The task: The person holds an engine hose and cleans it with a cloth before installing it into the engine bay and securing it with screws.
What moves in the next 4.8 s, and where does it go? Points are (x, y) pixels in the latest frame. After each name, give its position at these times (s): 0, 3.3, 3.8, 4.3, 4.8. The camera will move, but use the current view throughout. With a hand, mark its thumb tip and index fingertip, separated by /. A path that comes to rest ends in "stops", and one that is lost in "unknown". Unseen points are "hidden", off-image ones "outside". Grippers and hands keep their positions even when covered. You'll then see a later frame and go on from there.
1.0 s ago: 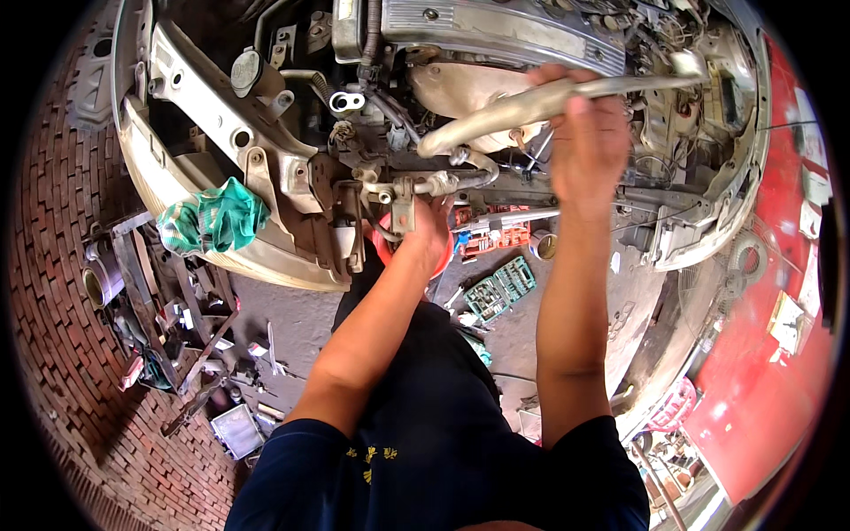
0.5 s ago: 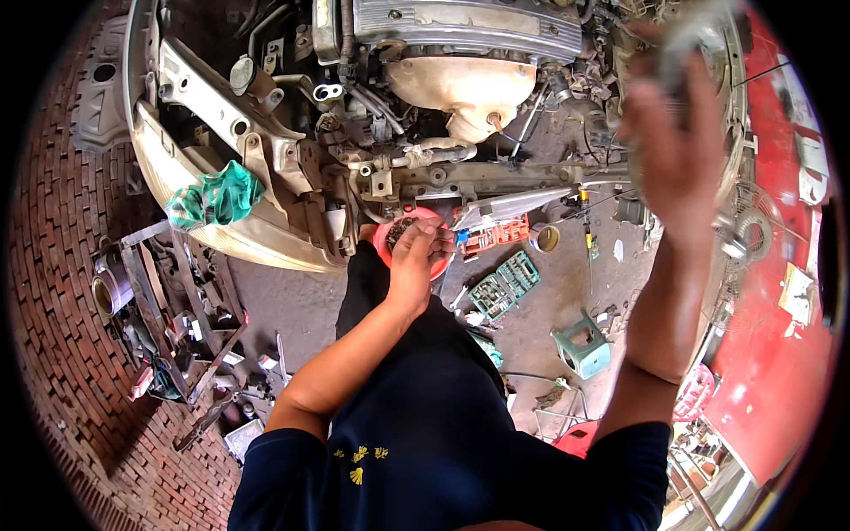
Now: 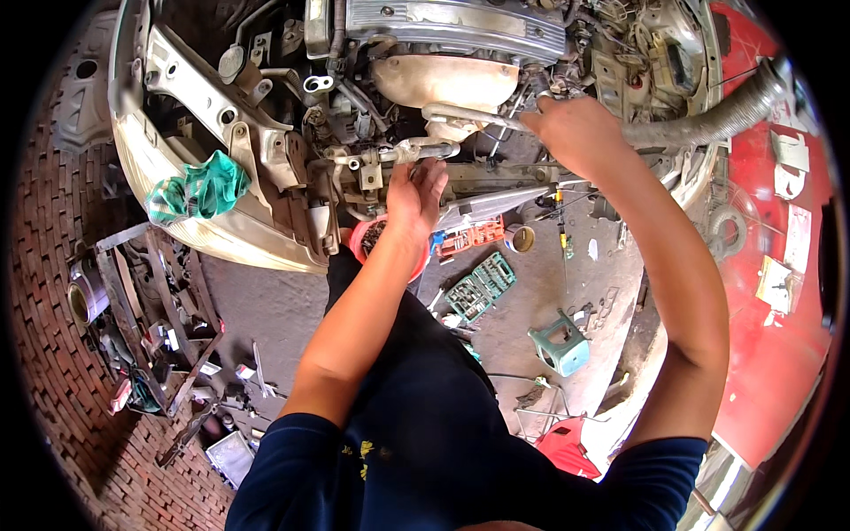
ribbed engine hose with metal end fittings: (671, 133) hidden hidden (266, 141) (388, 82)
left hand: (404, 155)/(420, 152) (356, 148)/(346, 144) (349, 148)/(354, 143) (353, 143)/(359, 140) (355, 144)/(362, 137)

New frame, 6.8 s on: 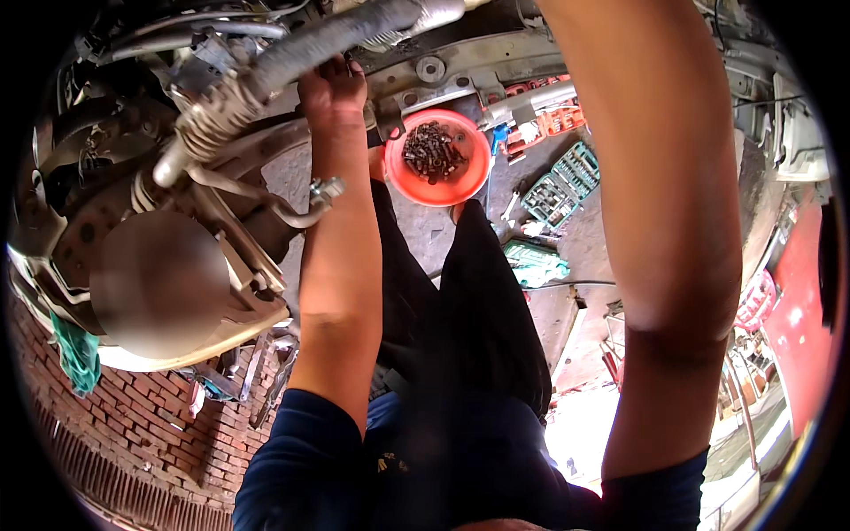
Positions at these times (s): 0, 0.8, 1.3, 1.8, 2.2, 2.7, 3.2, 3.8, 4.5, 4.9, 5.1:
ribbed engine hose with metal end fittings: hidden (101, 32) outside outside outside (252, 63) (241, 74) (330, 1) outside outside outside
left hand: (302, 55)/(314, 49) (294, 49)/(298, 38) (292, 46)/(298, 40) (307, 51)/(324, 41) (330, 62)/(334, 71) (325, 65)/(328, 67) (313, 71)/(322, 63) (328, 83)/(337, 75) (311, 62)/(323, 52) (294, 54)/(307, 47) (286, 59)/(302, 49)

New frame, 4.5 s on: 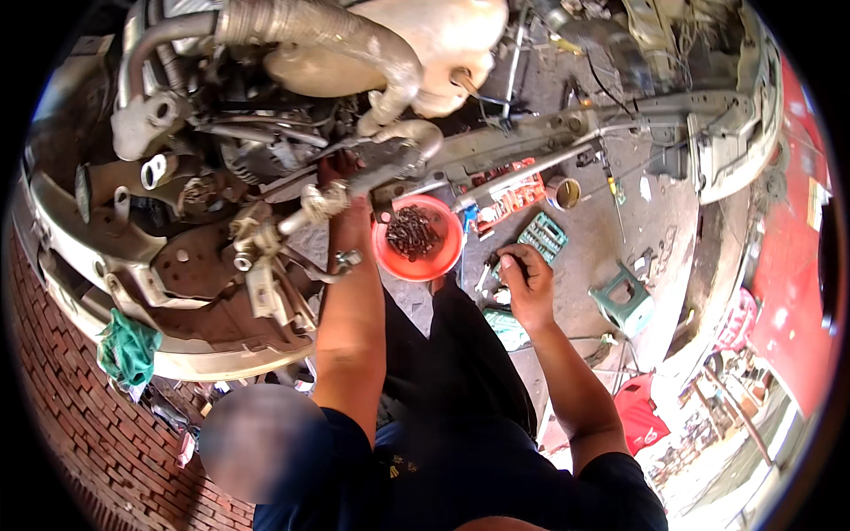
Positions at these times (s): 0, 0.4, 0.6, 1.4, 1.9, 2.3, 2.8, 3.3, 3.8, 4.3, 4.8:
ribbed engine hose with metal end fittings: (319, 25) (406, 60) (384, 61) (344, 81) hidden hidden hidden hidden hidden hidden hidden
left hand: (318, 152)/(328, 143) (304, 143)/(315, 137) (297, 146)/(310, 138) (370, 260)/(386, 254) (362, 337)/(373, 336) (360, 337)/(370, 334) (389, 301)/(400, 299) (391, 284)/(399, 284) stops
right hand: (505, 259)/(501, 257) (506, 314)/(505, 312) (506, 316)/(505, 316) (512, 324)/(514, 326) (435, 305)/(442, 304) (396, 308)/(402, 307) (407, 272)/(413, 268) (385, 263)/(388, 251) (400, 251)/(413, 238) (395, 262)/(403, 247) (404, 256)/(418, 248)

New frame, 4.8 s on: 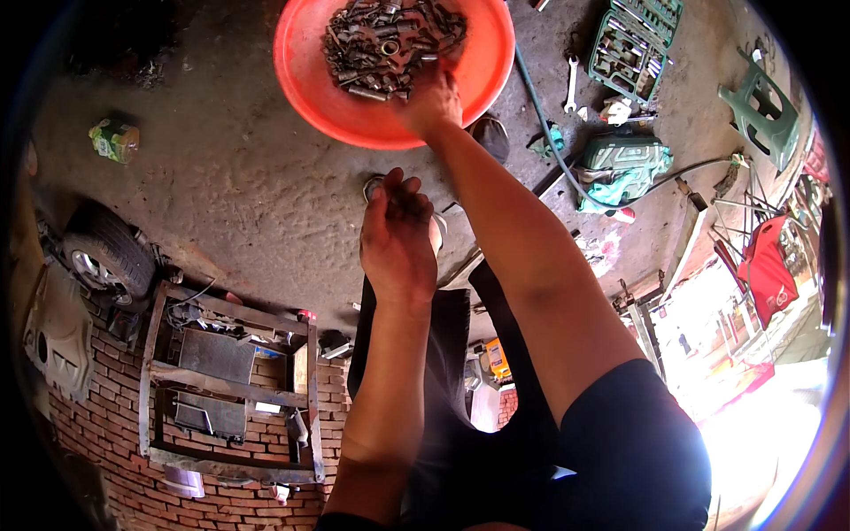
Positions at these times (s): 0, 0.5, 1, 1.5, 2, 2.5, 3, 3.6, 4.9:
right hand: (398, 100)/(420, 72) (365, 149)/(379, 122) (361, 89)/(365, 59) (352, 117)/(355, 100) (381, 121)/(383, 113) (376, 129)/(396, 117) (365, 128)/(380, 107) (407, 83)/(413, 76) (595, 521)/outside

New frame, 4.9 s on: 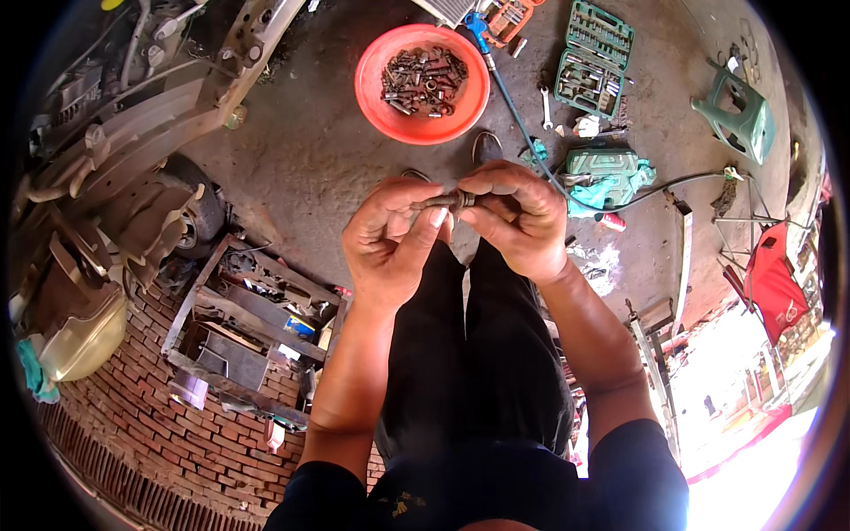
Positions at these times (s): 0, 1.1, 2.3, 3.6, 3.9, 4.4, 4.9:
small dark metal bolt: (448, 200) (385, 414) (358, 350) (201, 423) (198, 440) (193, 435) (210, 446)
blue air blow gun with long nozzle: (475, 27) (475, 27) (474, 29) outside outside outside outside
left hand: (440, 212)/(435, 185) (371, 435)/(362, 425) (365, 341)/(363, 340) (204, 430)/(195, 416) (203, 447)/(193, 432) (197, 444)/(187, 425) (212, 454)/(201, 435)
right hand: (462, 214)/(466, 185) (392, 404)/(413, 408) (465, 41)/(486, 30) outside/(369, 526) outside outside outside

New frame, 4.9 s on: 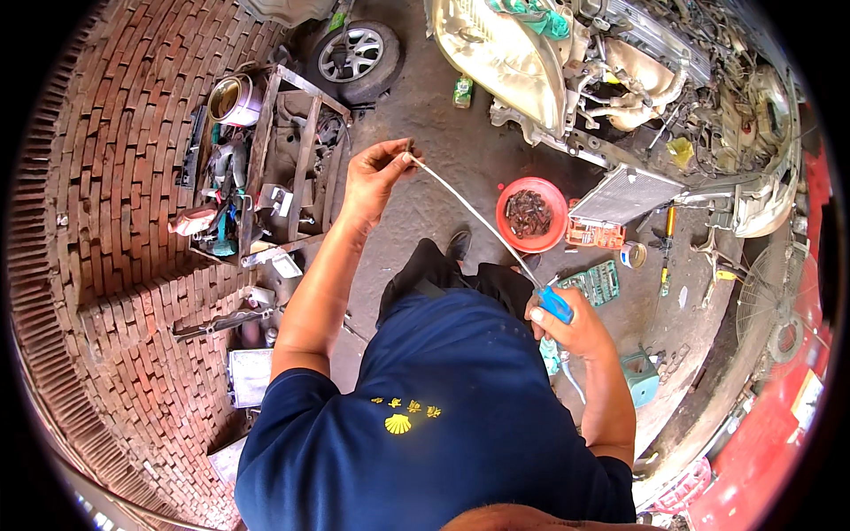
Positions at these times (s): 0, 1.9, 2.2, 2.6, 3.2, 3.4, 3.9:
left hand: (408, 155)/(410, 142) (411, 165)/(403, 145) (415, 165)/(407, 142) (409, 154)/(412, 147) (401, 152)/(413, 155) (401, 151)/(413, 153) (418, 155)/(427, 146)

